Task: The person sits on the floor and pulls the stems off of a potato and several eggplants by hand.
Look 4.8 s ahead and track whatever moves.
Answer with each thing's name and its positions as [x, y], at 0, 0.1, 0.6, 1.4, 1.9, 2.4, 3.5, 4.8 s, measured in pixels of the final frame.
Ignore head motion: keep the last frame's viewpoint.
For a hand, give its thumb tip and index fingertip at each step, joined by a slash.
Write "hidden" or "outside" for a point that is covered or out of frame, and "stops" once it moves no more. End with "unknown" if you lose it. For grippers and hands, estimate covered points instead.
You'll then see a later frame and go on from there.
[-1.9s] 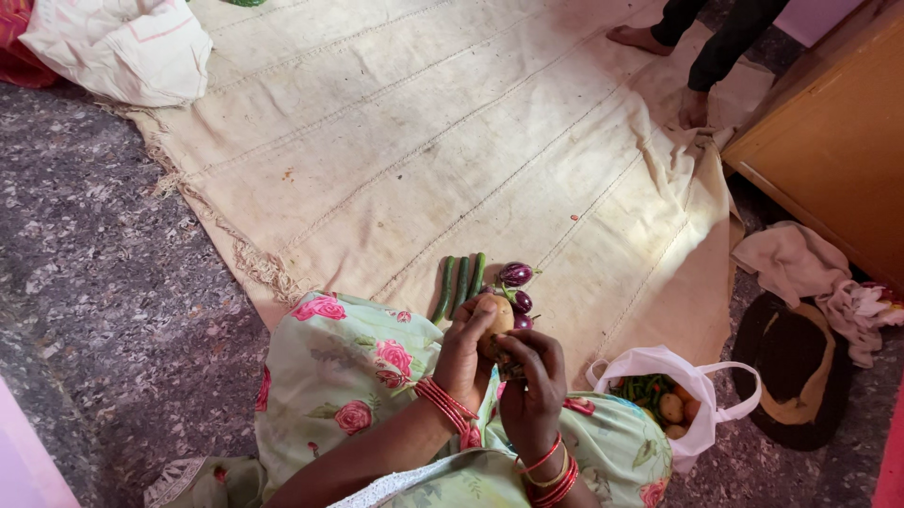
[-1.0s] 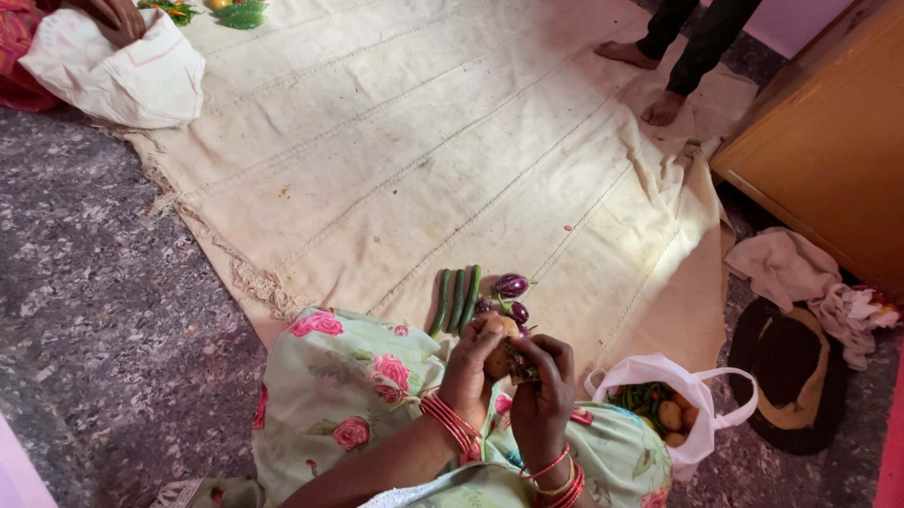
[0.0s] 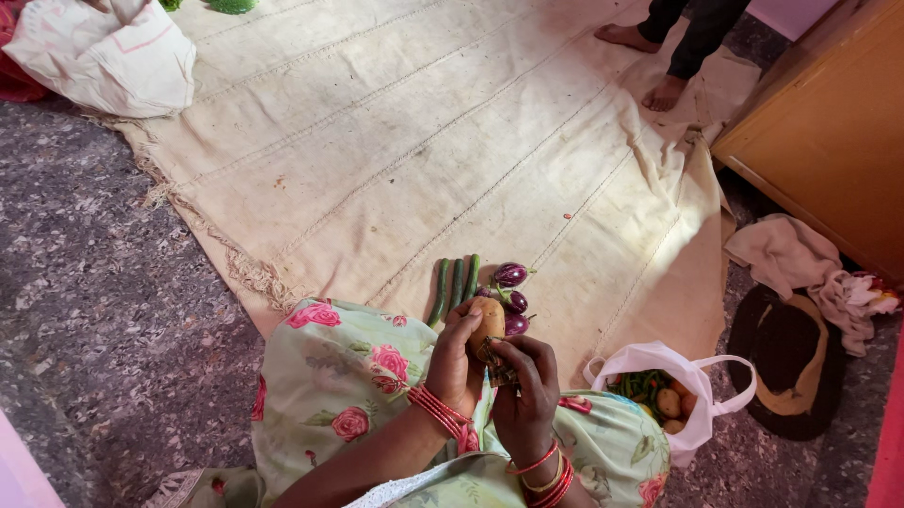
small dark patterned rag: [501, 367] [503, 367] [516, 359] [509, 365] [507, 365] [525, 334] [510, 349] [512, 337]
right hand: [509, 374]/[498, 342] [510, 376]/[497, 343] [525, 367]/[513, 333] [512, 368]/[503, 337] [514, 367]/[503, 337] [534, 343]/[525, 316] [525, 361]/[510, 329] [531, 345]/[513, 316]

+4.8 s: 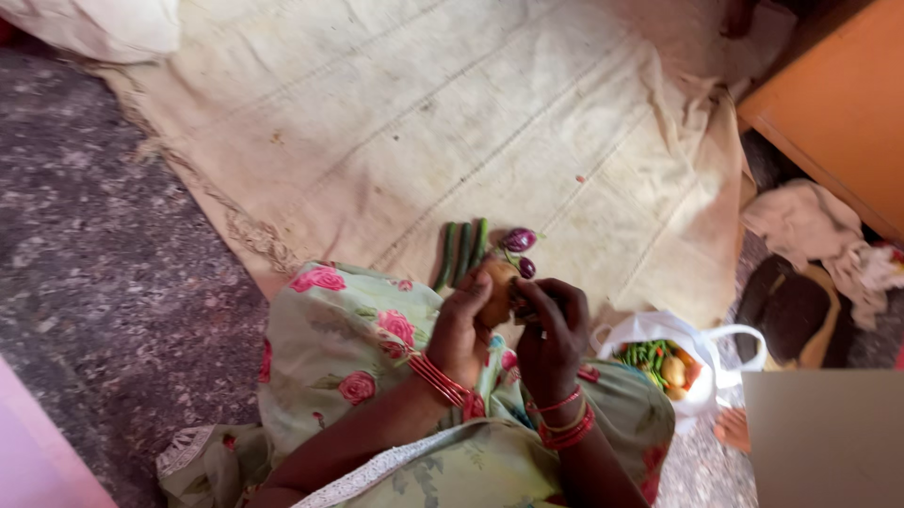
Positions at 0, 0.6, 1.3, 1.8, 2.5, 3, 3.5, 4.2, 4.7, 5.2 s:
small dark patterned rag: [520, 303] [520, 303] [530, 308] [527, 310] [536, 305] [534, 305] [508, 320] [518, 313] [500, 325] [517, 313]
left hand: [478, 274]/[497, 260] [478, 270]/[493, 250] [493, 283]/[500, 259] [486, 284]/[498, 265] [492, 282]/[506, 263] [487, 281]/[500, 263] [471, 268]/[484, 250] [473, 270]/[486, 247] [463, 263]/[480, 242] [480, 269]/[491, 247]
right hand: [539, 311]/[522, 281] [534, 311]/[521, 284] [538, 313]/[531, 284] [536, 317]/[528, 288] [542, 309]/[535, 283] [538, 308]/[531, 284] [520, 328]/[509, 300] [530, 321]/[519, 289] [515, 332]/[499, 304] [524, 316]/[518, 290]

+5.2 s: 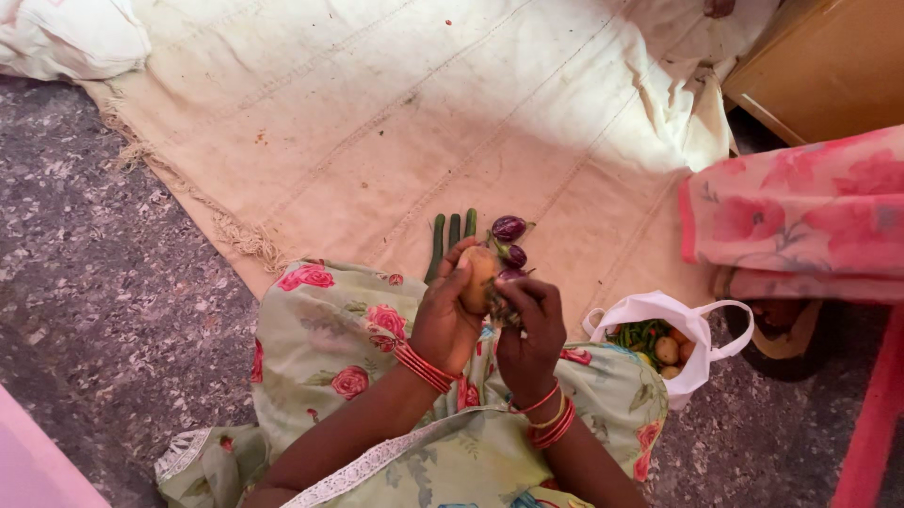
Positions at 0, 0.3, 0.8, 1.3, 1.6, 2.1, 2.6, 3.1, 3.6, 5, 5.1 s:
small dark patterned rag: [503, 306] [498, 312] [480, 321] [502, 301] [494, 313] [486, 317] [510, 289] [516, 282] [496, 311] [508, 292] [518, 284]
left hand: [463, 262]/[475, 240] [456, 258]/[469, 237] [437, 253]/[464, 237] [446, 261]/[482, 249] [454, 257]/[480, 248] [446, 254]/[467, 237] [452, 257]/[479, 238] [468, 262]/[481, 242] [459, 258]/[469, 236] [463, 266]/[481, 247] [466, 266]/[487, 248]
right hand: [510, 309]/[502, 282] [509, 315]/[495, 289] [499, 328]/[479, 298] [514, 310]/[502, 279] [507, 319]/[492, 291] [503, 325]/[484, 292] [520, 299]/[509, 267] [529, 293]/[518, 262] [512, 316]/[496, 289] [523, 302]/[509, 269] [531, 293]/[520, 260]

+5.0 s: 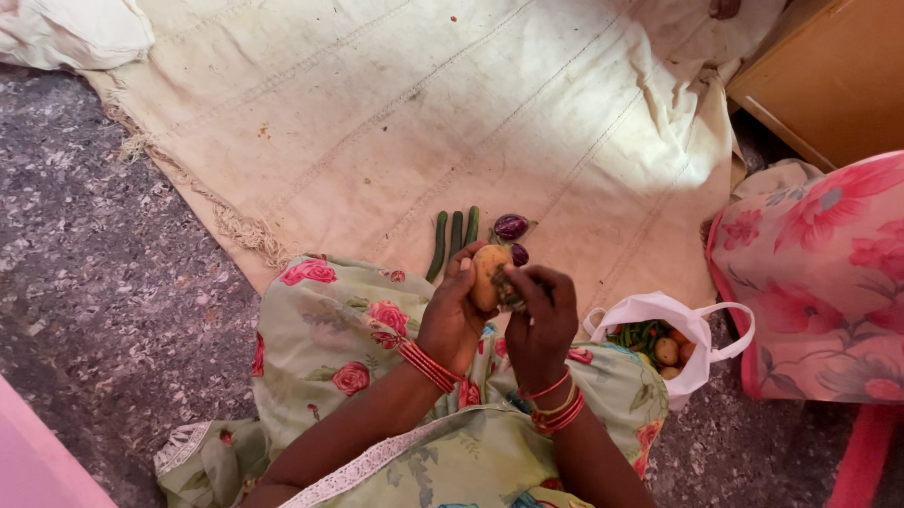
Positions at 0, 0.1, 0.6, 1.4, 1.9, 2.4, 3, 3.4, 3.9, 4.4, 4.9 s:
small dark patterned rag: [510, 289] [520, 281] [507, 302] [516, 304] [515, 300] [513, 295] [492, 316] [489, 315] [501, 292] [517, 286] [499, 299]
left hand: [465, 263]/[482, 244] [467, 263]/[488, 245] [467, 262]/[480, 243] [472, 271]/[475, 235] [468, 263]/[486, 244] [447, 257]/[473, 255] [442, 251]/[465, 243] [446, 251]/[472, 243] [458, 259]/[475, 243] [446, 257]/[478, 248] [461, 259]/[481, 249]
right hand: [524, 299]/[511, 267] [532, 291]/[522, 258] [521, 311]/[507, 280] [525, 309]/[515, 279] [526, 309]/[513, 275] [531, 305]/[514, 275] [509, 321]/[495, 293] [505, 323]/[485, 293] [517, 298]/[501, 275] [529, 290]/[514, 269] [515, 301]/[496, 285]

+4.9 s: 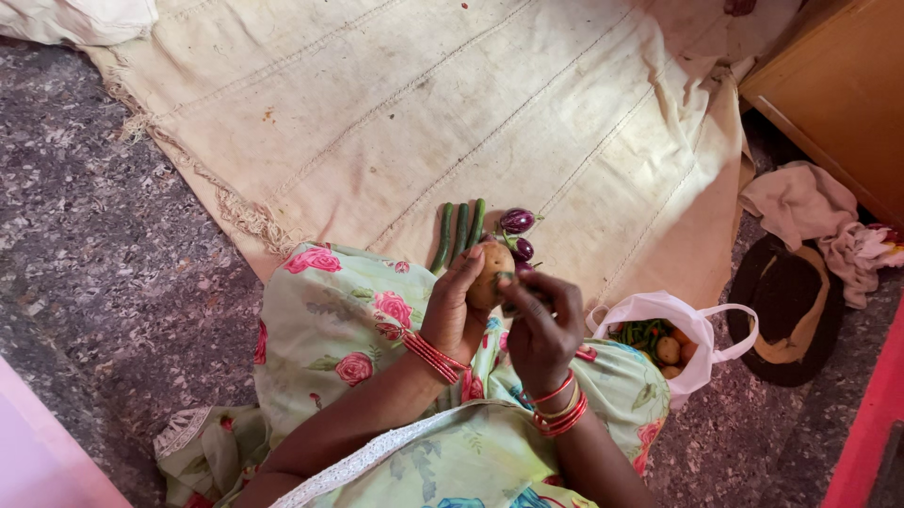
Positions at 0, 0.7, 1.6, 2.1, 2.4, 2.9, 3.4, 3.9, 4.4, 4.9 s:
small dark patterned rag: [510, 294] [523, 282] [489, 304] [519, 281] [498, 303] [501, 298] [504, 291] [517, 284] [530, 280] [527, 284]
left hand: [472, 252]/[492, 242] [456, 250]/[492, 241] [452, 242]/[490, 243] [452, 244]/[489, 234] [441, 244]/[483, 230] [470, 248]/[491, 241] [461, 253]/[482, 236] [475, 254]/[490, 238] [487, 255]/[500, 243] [491, 263]/[493, 238]
right hand: [526, 296]/[508, 279] [535, 286]/[519, 265] [503, 317]/[485, 298] [529, 289]/[514, 267] [507, 313]/[492, 295] [515, 307]/[499, 290] [516, 296]/[502, 283] [532, 290]/[518, 269] [543, 288]/[528, 265] [538, 292]/[526, 268]

